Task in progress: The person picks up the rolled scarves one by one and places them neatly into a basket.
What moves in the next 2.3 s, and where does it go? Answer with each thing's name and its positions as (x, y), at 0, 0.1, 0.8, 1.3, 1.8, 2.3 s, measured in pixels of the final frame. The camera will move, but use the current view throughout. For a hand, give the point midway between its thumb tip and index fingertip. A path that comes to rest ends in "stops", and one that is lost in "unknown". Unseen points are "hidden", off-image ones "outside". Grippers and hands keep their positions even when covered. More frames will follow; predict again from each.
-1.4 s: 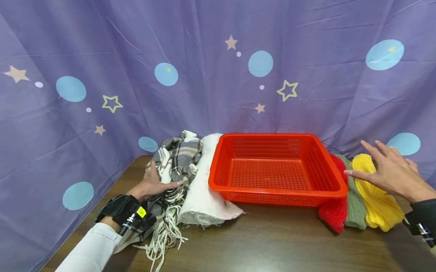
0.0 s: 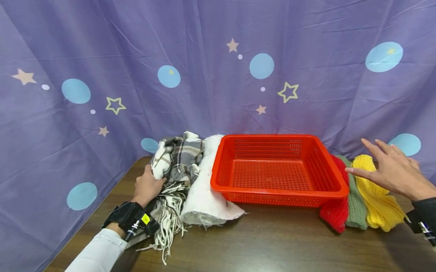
gray and white plaid scarf: (172, 174) (171, 173) (173, 173) (174, 171) (169, 151) (186, 119)
left hand: (153, 174) (152, 172) (166, 172) (162, 175) (149, 143) (164, 107)
right hand: (352, 153) (351, 153) (348, 153) (347, 152) (344, 144) (317, 132)

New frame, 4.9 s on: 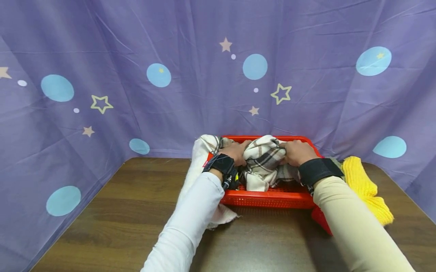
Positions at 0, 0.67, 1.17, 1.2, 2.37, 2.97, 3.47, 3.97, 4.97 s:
left hand: (243, 151) (237, 157) stops

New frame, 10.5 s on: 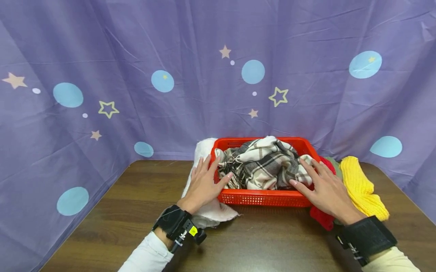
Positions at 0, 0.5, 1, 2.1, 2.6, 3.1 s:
white rolled scarf: (192, 172) (192, 172) (200, 185) (184, 181) (185, 182) (174, 163)
left hand: (220, 164) (195, 167) (202, 176) (169, 177) (168, 181) (160, 160)

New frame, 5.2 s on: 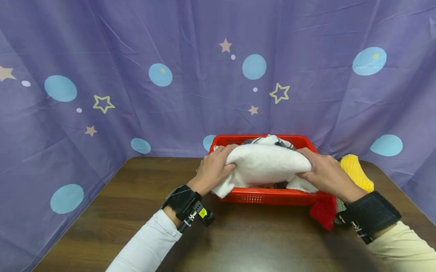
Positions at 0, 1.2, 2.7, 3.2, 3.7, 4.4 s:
left hand: (232, 155) (232, 175) unknown
right hand: (290, 164) (284, 180) (286, 169) stops

